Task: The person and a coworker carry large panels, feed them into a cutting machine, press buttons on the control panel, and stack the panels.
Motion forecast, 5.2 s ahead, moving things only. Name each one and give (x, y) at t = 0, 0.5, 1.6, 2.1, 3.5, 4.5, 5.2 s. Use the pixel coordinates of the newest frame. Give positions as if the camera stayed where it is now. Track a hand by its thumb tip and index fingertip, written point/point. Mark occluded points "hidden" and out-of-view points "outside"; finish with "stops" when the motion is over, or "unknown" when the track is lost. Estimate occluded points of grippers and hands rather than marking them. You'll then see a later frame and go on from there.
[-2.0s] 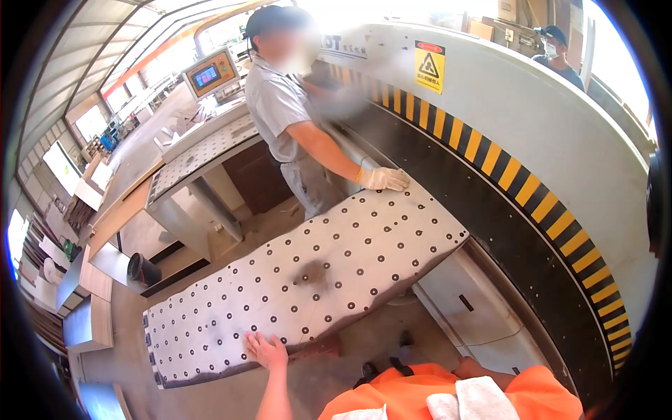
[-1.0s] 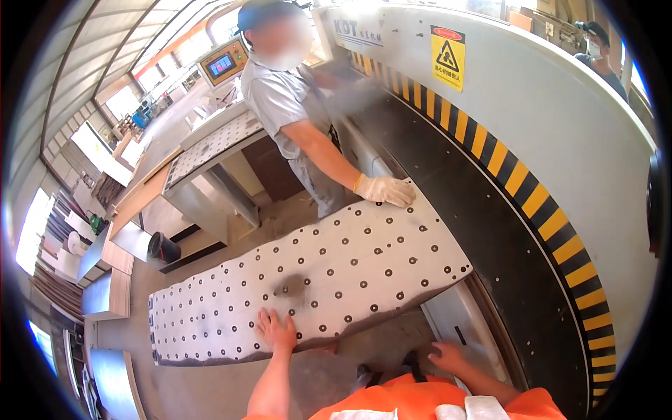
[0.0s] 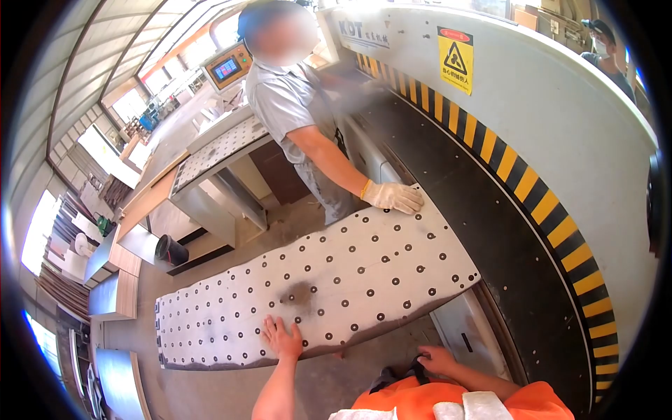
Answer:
large black laminated panels (held together): hidden hidden hidden (507, 294) (507, 294) (461, 349) (431, 328)
left hand: (294, 326)/(279, 319) (294, 326)/(279, 319) (294, 326)/(279, 319) (305, 366)/(297, 351) outside outside/(391, 419) (395, 402)/(397, 398)
right hand: (418, 360)/(420, 349) (421, 367)/(422, 356) (417, 387)/(420, 374) outside/(354, 411) outside outside outside

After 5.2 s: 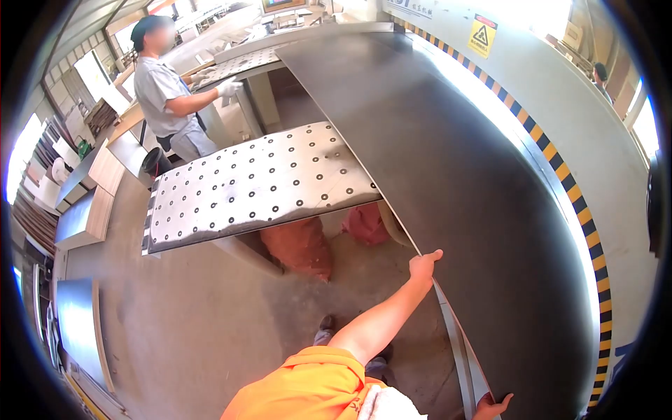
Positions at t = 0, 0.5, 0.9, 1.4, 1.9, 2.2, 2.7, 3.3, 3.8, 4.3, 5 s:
large black laminated panels (held together): (462, 184) (468, 201) (470, 206) (427, 210) (340, 185) (306, 159) (294, 120) (316, 86) (302, 71) (246, 92) (246, 92)
left hand: (440, 250)/(438, 252) (416, 266)/(415, 267) (412, 272)/(416, 273) (357, 286)/(369, 284) (300, 261)/(304, 274) (281, 236)/(280, 254) (274, 165)/(273, 174) (307, 102)/(312, 108) (308, 86)/(305, 89) (208, 177)/(203, 179) (145, 311)/(149, 313)
right hand: (508, 392)/(505, 387) (489, 410)/(479, 402) (502, 416)/(493, 409) (508, 403)/(493, 401) (497, 366)/(476, 372) (490, 325)/(474, 345) (467, 199)/(464, 214) (437, 93)/(438, 100) (403, 80)/(403, 82) (295, 122)/(293, 119) (187, 178)/(187, 165)

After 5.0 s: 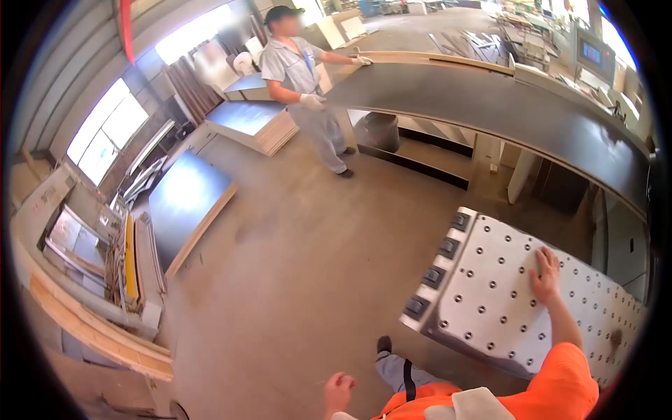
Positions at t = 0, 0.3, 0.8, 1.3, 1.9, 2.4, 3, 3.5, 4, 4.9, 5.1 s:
large black laminated panels (held together): (494, 103) (494, 103) (494, 103) (494, 103) (494, 103) (544, 102) (567, 115) (577, 114) (601, 125) (590, 138) (587, 137)
left hand: (348, 377)/(346, 375) (331, 300)/(330, 297) (365, 183)/(367, 185) (460, 108)/(462, 109) (539, 105)/(538, 100) (539, 104)/(534, 99) (575, 139)/(573, 143) (569, 146)/(566, 153) (570, 117)/(565, 118) (605, 67)/(601, 62) (599, 64)/(596, 57)
right hand: (535, 273)/(540, 253) (512, 250)/(528, 235) (480, 223)/(498, 213) (493, 216)/(508, 215) (563, 150)/(565, 153) (633, 198)/(629, 203) (642, 186)/(638, 191) (646, 191)/(641, 194) (652, 214)/(647, 216) unknown

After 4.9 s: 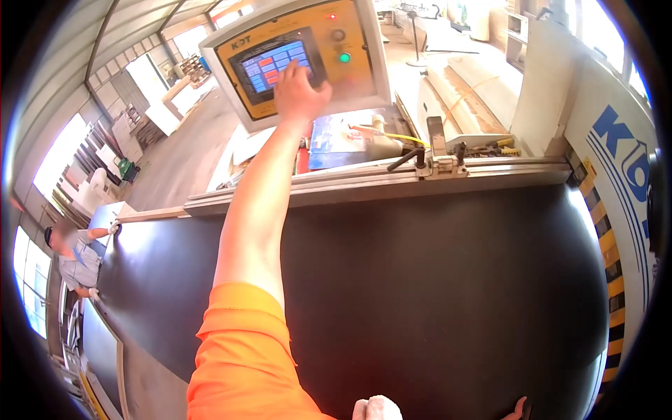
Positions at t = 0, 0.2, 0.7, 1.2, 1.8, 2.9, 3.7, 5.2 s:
large black laminated panels (held together): (320, 294) (316, 292) (373, 316) (90, 301) stops
left hand: (323, 82)/(306, 75) (301, 87)/(288, 75) (331, 268)/(330, 261) outside outside (154, 410)/(156, 410) (111, 381)/(113, 381) (101, 375)/(105, 370)
right hand: (527, 400)/(520, 391) (526, 401)/(519, 392) (527, 398)/(520, 390) (449, 415)/(435, 408) outside (135, 369)/(137, 371) (135, 366)/(139, 366) (107, 380)/(112, 380)

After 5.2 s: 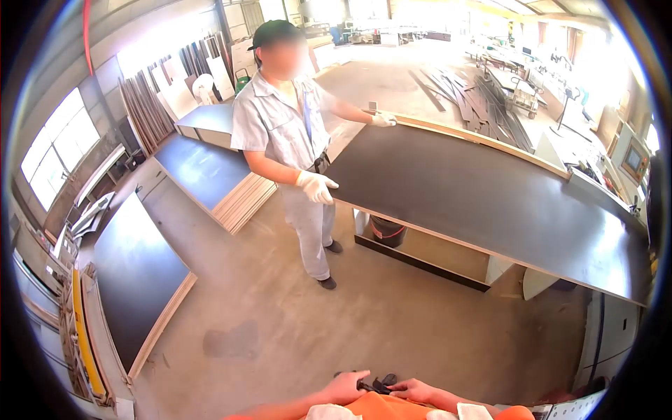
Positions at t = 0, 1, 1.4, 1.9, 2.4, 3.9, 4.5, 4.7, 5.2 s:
large black laminated panels (held together): (499, 199) (499, 199) (499, 199) (499, 199) (477, 171) hidden hidden hidden hidden
left hand: (368, 390)/(368, 371) (401, 361)/(408, 357) (382, 345)/(388, 344) (316, 248)/(312, 242) (325, 183)/(319, 174) outside unknown
right hand: (389, 395)/(387, 391) (439, 374)/(429, 380) (456, 348)/(450, 357) (471, 284)/(471, 288) (434, 231)/(429, 234) unknown

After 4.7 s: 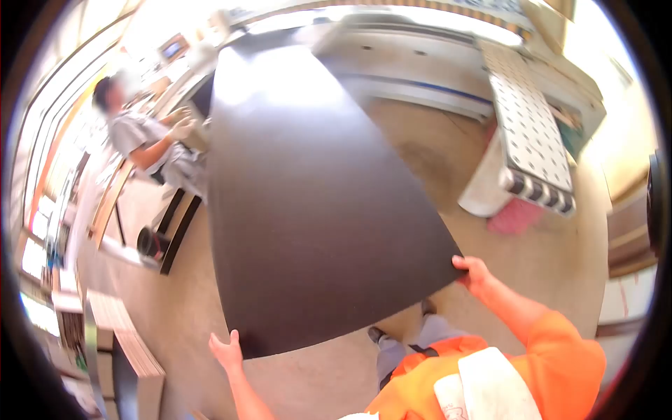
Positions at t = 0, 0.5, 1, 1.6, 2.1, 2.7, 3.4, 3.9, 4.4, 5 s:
large black laminated panels (held together): (299, 152) (439, 123) (448, 85) (387, 68) (376, 57) (369, 50) (305, 45) (269, 53) (253, 55) (236, 63)
left hand: (232, 333)/(215, 334) (382, 300)/(384, 298) (529, 223)/(520, 233) (379, 109)/(383, 121) (378, 87)/(381, 98) (362, 66)/(365, 69) (331, 50)/(339, 56) (309, 43)/(315, 44) (283, 46)/(287, 46) (263, 45)/(266, 45)
right hand: (455, 258)/(448, 261) (535, 207)/(532, 209) (551, 221)/(554, 206) (523, 141)/(528, 128) (515, 104)/(515, 100) (465, 62)/(462, 66) (410, 36)/(408, 40) (363, 22)/(365, 24) (329, 23)/(331, 23) (298, 28)/(301, 28)

